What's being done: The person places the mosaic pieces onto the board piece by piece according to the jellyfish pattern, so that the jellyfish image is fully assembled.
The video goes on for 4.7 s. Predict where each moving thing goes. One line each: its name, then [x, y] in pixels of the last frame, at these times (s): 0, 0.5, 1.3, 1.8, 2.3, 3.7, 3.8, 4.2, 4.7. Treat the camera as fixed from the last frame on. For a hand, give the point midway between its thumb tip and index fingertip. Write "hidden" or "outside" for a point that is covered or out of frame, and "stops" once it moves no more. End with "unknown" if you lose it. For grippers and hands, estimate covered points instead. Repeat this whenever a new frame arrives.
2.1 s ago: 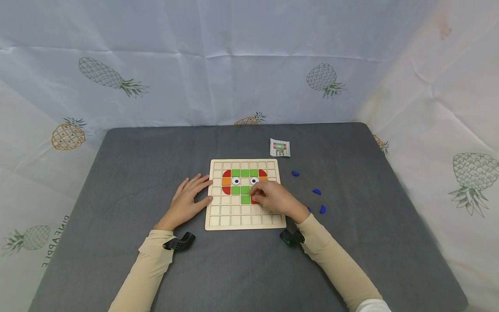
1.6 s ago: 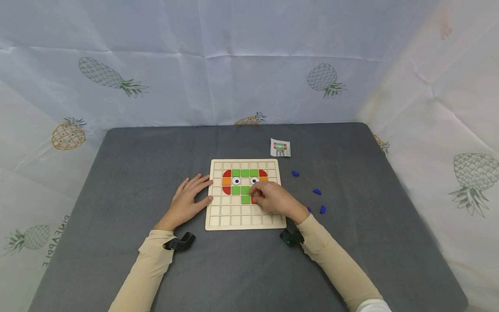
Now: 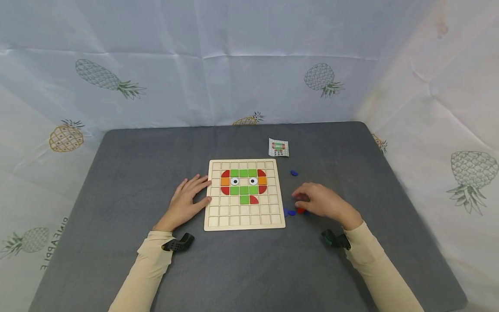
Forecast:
red quarter-circle tile: [300, 211] [301, 208] [294, 199] [282, 192] [268, 190] [233, 199] stops
right hand: [295, 204] [298, 212] [293, 204] [280, 198] [268, 191] [233, 199] stops

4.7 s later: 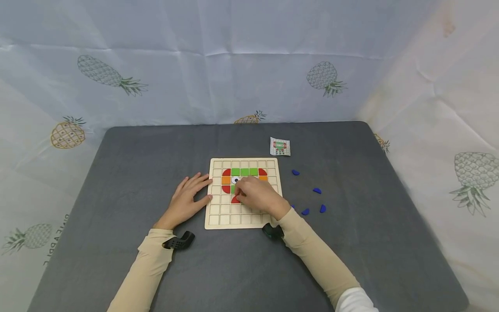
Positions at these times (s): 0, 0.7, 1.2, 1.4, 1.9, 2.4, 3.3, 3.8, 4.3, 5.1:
blue half-circle tile: [317, 191] [317, 191] [317, 191] [317, 191] [317, 191] [317, 191] [316, 189] [311, 185] [298, 181] [278, 185]
right hand: [236, 200] [245, 187] [270, 183] [282, 182] [305, 178] [316, 182] [318, 193] [312, 185] [298, 182] [276, 184]

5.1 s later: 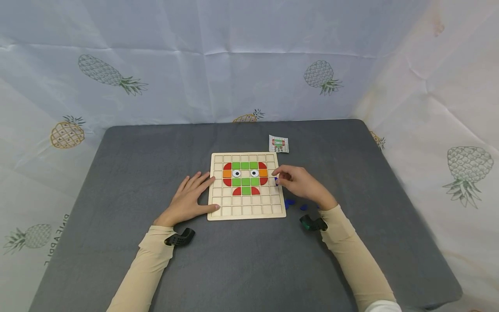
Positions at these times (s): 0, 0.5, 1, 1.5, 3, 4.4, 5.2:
blue half-circle tile: [277, 181] [262, 192] [256, 198] stops
blue half-circle tile: [291, 202] hidden hidden hidden [290, 202] [288, 185] [268, 196]
right hand: [275, 181] [262, 193] [257, 200] [257, 201] [291, 202] [288, 188] [270, 200]

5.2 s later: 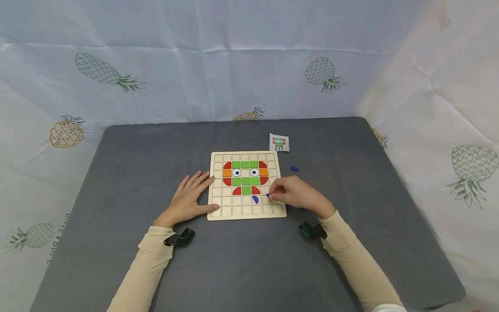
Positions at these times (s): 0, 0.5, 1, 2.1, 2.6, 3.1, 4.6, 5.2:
blue half-circle tile: [268, 196] [261, 208] stops
blue half-circle tile: [322, 204] [322, 204] [322, 204] [322, 204] [322, 204] [322, 204] [316, 198] [295, 171]
right hand: [270, 200] [261, 208] [259, 211] [279, 189] [299, 186] [312, 193] [317, 199] [296, 174]

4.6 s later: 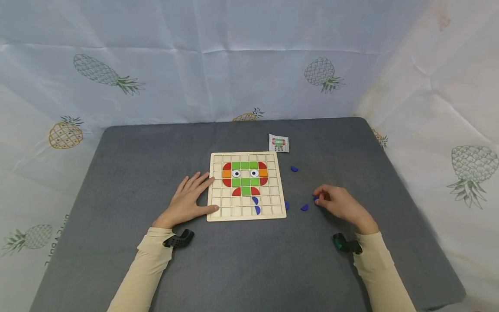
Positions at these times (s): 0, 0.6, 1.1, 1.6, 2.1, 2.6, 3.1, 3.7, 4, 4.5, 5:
blue half-circle tile: [316, 198] [295, 172] [272, 173] [254, 182] [248, 190] [247, 199] stops
right hand: [317, 200] [295, 175] [272, 174] [254, 184] [248, 192] [246, 200] [248, 203] [252, 189] [272, 171] [296, 163] [295, 171]

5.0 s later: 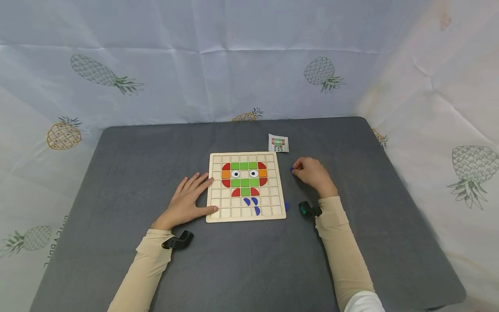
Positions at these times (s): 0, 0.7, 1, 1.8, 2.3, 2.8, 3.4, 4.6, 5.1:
blue half-circle tile: [293, 169] [291, 166] [292, 165] [287, 163] [287, 164] [279, 167] [265, 172] [248, 209] [247, 213]
right hand: [294, 171] [291, 168] [290, 168] [286, 166] [286, 167] [278, 170] [264, 175] [246, 209] [247, 214]

